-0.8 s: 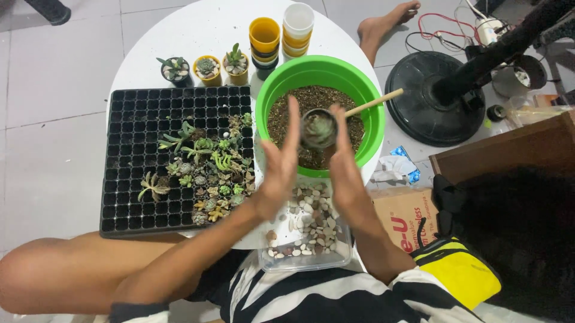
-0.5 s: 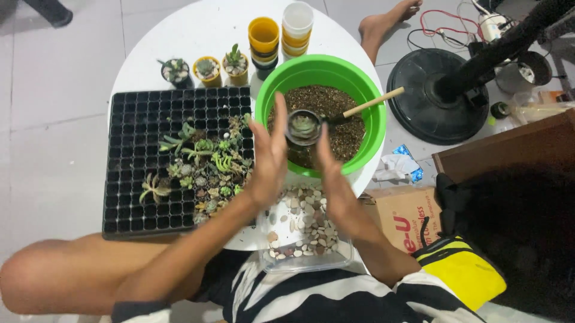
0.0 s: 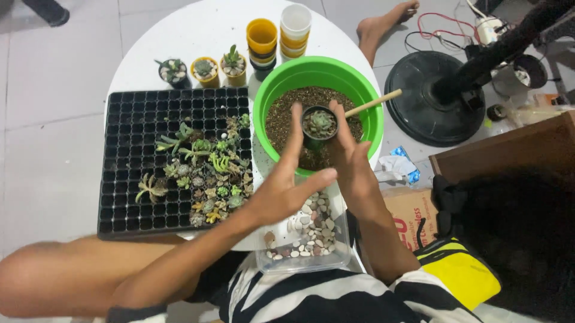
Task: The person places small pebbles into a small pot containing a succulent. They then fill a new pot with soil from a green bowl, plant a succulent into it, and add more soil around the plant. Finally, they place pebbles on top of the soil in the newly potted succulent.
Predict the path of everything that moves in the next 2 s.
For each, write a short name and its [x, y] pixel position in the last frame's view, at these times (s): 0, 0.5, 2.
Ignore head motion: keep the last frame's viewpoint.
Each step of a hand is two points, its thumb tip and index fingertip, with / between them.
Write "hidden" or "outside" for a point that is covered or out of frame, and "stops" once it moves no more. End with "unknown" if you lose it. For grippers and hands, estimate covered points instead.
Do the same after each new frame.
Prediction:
small black pot with rosette succulent: [319, 125] [306, 154] [283, 193]
left hand: [324, 161]/[296, 103] [312, 181]/[298, 136] [295, 210]/[275, 174]
right hand: [366, 138]/[330, 98] [338, 209]/[314, 187] [302, 213]/[307, 210]

